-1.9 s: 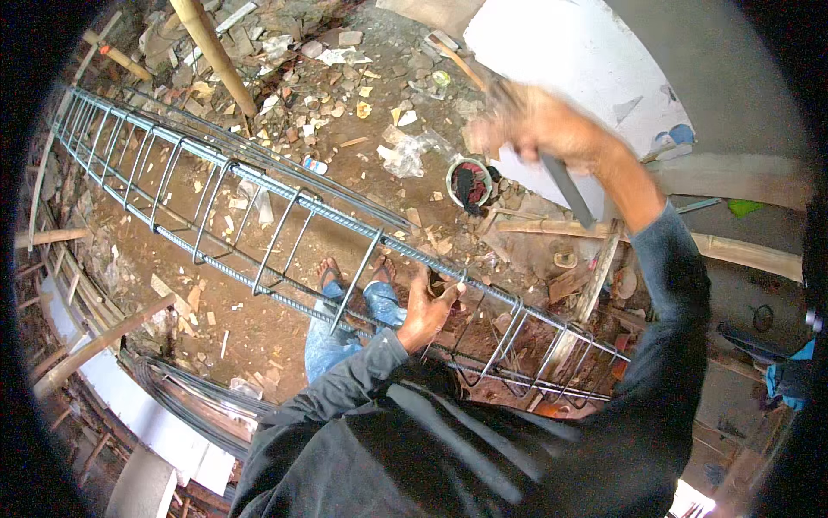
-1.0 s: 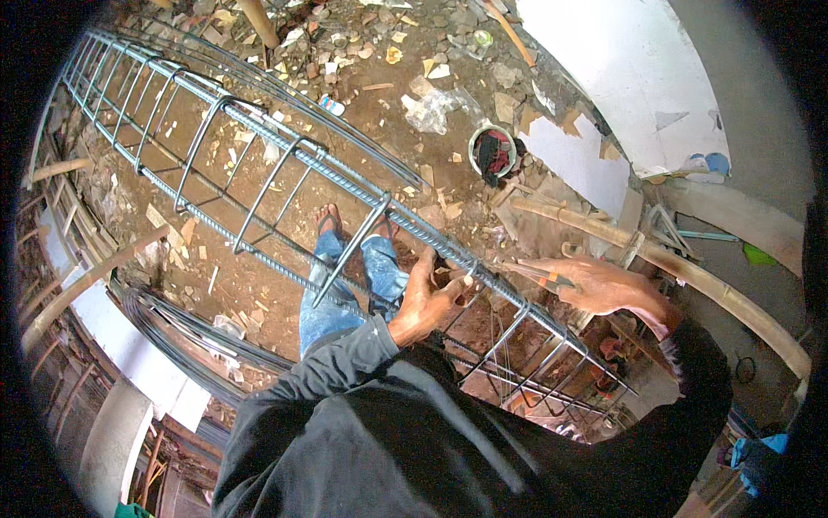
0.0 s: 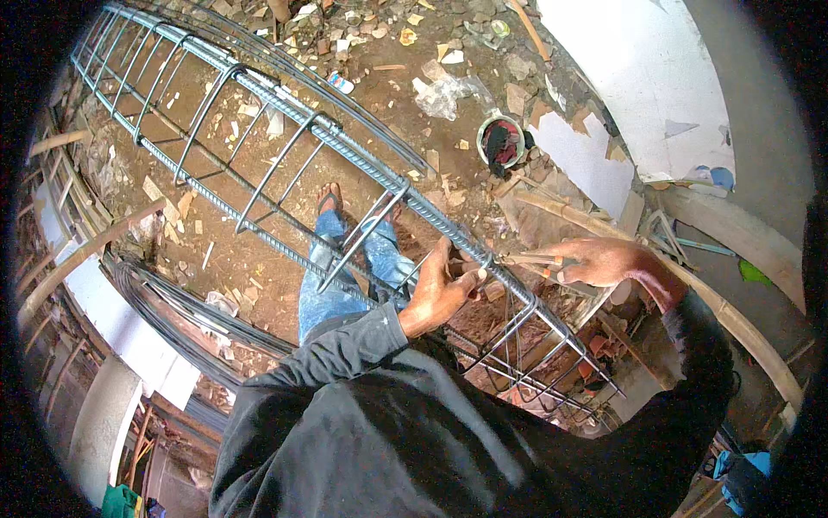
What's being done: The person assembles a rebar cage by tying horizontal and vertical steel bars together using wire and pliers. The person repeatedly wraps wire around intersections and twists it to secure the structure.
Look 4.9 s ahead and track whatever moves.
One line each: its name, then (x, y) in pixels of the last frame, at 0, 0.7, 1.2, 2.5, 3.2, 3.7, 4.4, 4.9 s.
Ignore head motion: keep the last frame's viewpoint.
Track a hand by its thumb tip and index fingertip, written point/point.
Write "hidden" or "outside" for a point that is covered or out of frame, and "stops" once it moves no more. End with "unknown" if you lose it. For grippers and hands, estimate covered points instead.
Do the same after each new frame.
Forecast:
pliers with gray and orange handles: (546, 264) (554, 265) (558, 285) (494, 339) (547, 312) (555, 288) (546, 290) (550, 293)
left hand: (484, 274)/(471, 237) (486, 273)/(476, 237) (486, 271)/(478, 239) (478, 255)/(481, 253) (483, 283)/(479, 244) (479, 279)/(476, 243) (479, 282)/(478, 247) (480, 281)/(473, 251)
right hand: (560, 283)/(531, 255) (571, 294)/(563, 252) (555, 302)/(562, 301) (476, 366)/(488, 331) (546, 351)/(553, 350) (583, 318)/(589, 294) (552, 321)/(546, 297) (565, 347)/(558, 321)

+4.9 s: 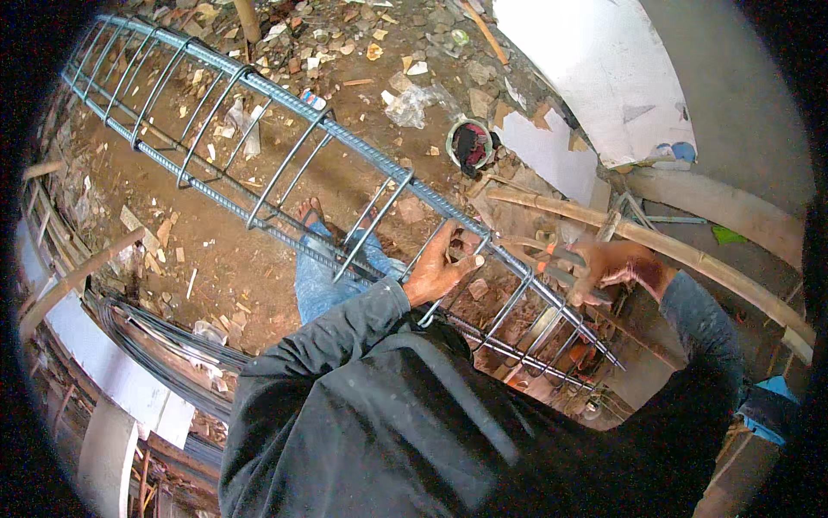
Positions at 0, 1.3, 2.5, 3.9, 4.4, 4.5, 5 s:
pliers with gray and orange handles: (546, 258) (480, 297) (533, 276) (500, 297) (497, 292) (504, 294) (539, 269)
small bundle of dark tie wire: (457, 249) (459, 262) (467, 229) (450, 235) (452, 236) stops
left hand: (480, 259)/(470, 233) (460, 258)/(454, 268) (479, 217)/(462, 248) (461, 231)/(463, 228) (464, 239)/(460, 223) (466, 237)/(463, 218) (478, 237)/(469, 222)
right hand: (570, 302)/(557, 284) (459, 318)/(453, 322) (551, 311)/(553, 310) (489, 318)/(480, 331) (476, 340)/(486, 316) (506, 338)/(501, 322) (562, 301)/(565, 269)

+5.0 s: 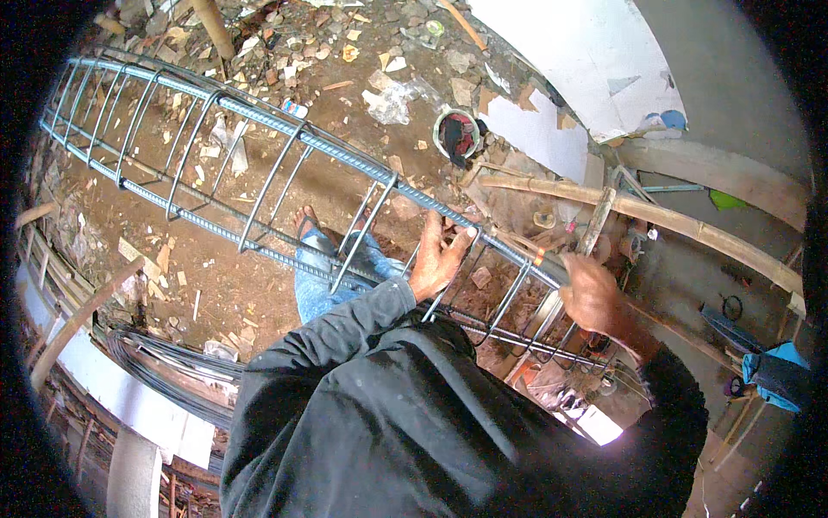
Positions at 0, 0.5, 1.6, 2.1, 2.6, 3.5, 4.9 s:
pliers with gray and orange handles: (536, 258) (540, 243) (536, 229) (529, 223) (528, 220) (570, 217) (573, 254)
small bundle of dark tie wire: (449, 233) (448, 233) (442, 236) (439, 239) (465, 251) hidden hidden
left hand: (471, 232)/(461, 217) (468, 229)/(461, 216) (461, 231)/(450, 213) (457, 232)/(449, 222) (472, 254)/(471, 228) (562, 225)/(552, 155) (567, 242)/(576, 202)
right hand: (562, 288)/(562, 255) (562, 266)/(549, 242) (556, 242)/(543, 225) (551, 234)/(535, 217) (567, 224)/(546, 209) (573, 243)/(583, 185) (578, 258)/(576, 235)

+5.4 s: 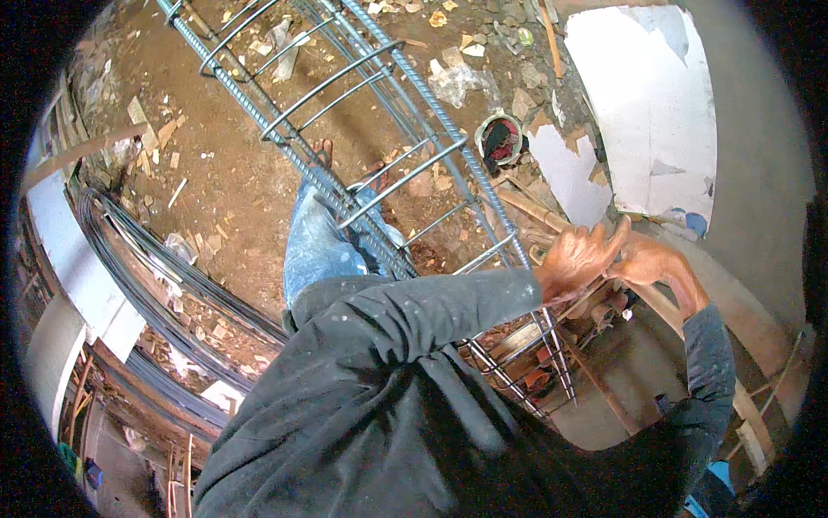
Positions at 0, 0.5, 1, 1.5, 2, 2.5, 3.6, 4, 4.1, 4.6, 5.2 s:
pliers with gray and orange handles: (579, 272) (572, 251) (565, 232) (598, 264) (558, 239) (570, 277) (370, 343) (416, 427) (411, 412) (382, 370) (360, 341)
small bundle of dark tie wire: hidden hidden hidden hidden hidden (467, 234) (362, 268) (365, 208) (362, 200) (297, 183) (337, 190)
left hand: (598, 259)/(619, 217) (588, 245)/(597, 189) (607, 237)/(617, 198) (580, 257)/(595, 213) (576, 233)/(595, 162) (485, 226)/(479, 220) (373, 255)/(380, 258) (381, 190)/(383, 197) (374, 212)/(373, 198) (323, 197)/(312, 184) (357, 205)/(351, 188)
right hand: (605, 276)/(608, 255) (609, 245)/(617, 211) (613, 230)/(615, 220) (596, 291)/(593, 263) (583, 261)/(593, 248) (567, 305)/(547, 310) (344, 372)/(358, 352) (414, 421)/(426, 404) (422, 412)/(428, 394) (394, 368)/(386, 354) (351, 326)/(354, 315)

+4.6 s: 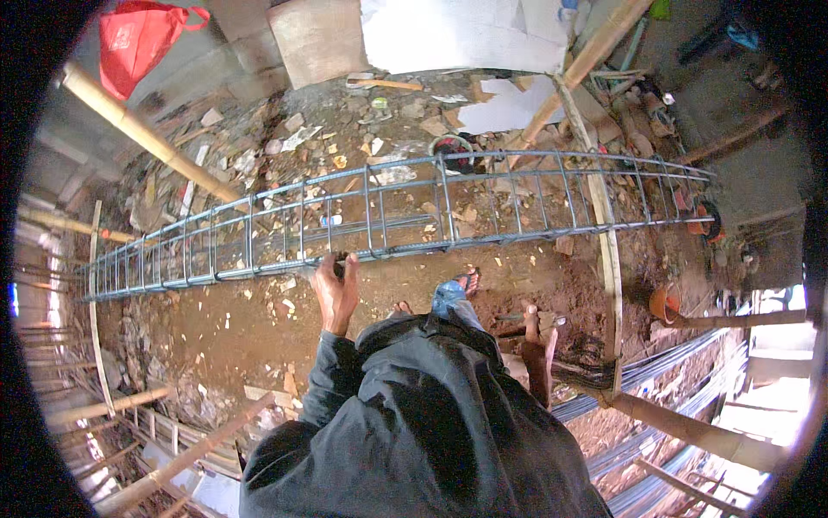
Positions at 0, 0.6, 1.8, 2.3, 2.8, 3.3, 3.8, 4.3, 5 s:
pliers with gray and orange handles: (530, 321) (484, 314) (444, 298) (329, 222) (300, 187) (305, 186) (332, 175) (397, 232) (317, 256)
small bundle of dark tie wire: (339, 265) (369, 257) (310, 257) (310, 258) (313, 256) (318, 256) (316, 259) (254, 262) (260, 267)
left hand: (354, 256)/(348, 261) (383, 249)/(376, 250) (314, 249)/(311, 252) (314, 249)/(313, 248) (314, 248)/(314, 248) (320, 248)/(319, 249) (318, 250)/(319, 253) (257, 251)/(252, 255) (266, 261)/(264, 257)
right hand: (530, 307)/(524, 311) (466, 311)/(462, 305) (437, 289)/(441, 289) (312, 229)/(307, 213) (293, 181)/(295, 174) (303, 179)/(306, 168) (321, 179)/(332, 178) (395, 259)/(397, 243) (299, 284)/(316, 271)

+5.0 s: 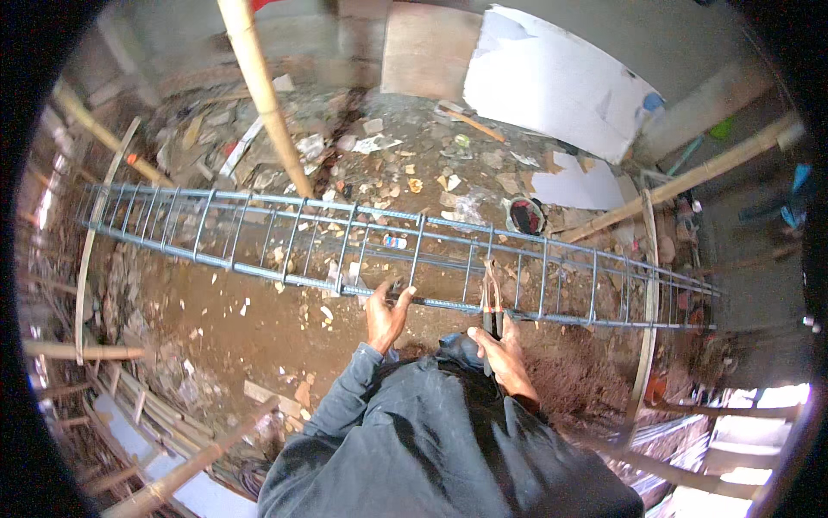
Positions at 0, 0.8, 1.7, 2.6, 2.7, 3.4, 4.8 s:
pliers with gray and orange handles: (492, 308) (528, 373) (550, 403) (555, 414) (557, 413) (572, 468) outside
small bundle of dark tie wire: (395, 293) (499, 341) (550, 396) (557, 395) (552, 393) (595, 437) (594, 508)
left hand: (409, 290)/(399, 282) (504, 322)/(495, 339) (551, 381)/(556, 394) (567, 387)/(567, 387) (563, 393)/(563, 386) (597, 436)/(598, 436) (596, 514)/(588, 512)
right hand: (467, 330)/(479, 321) (509, 370)/(515, 368) (538, 416)/(547, 408) (546, 417)/(549, 412) (542, 416)/(545, 412) (571, 462)/(571, 460) outside

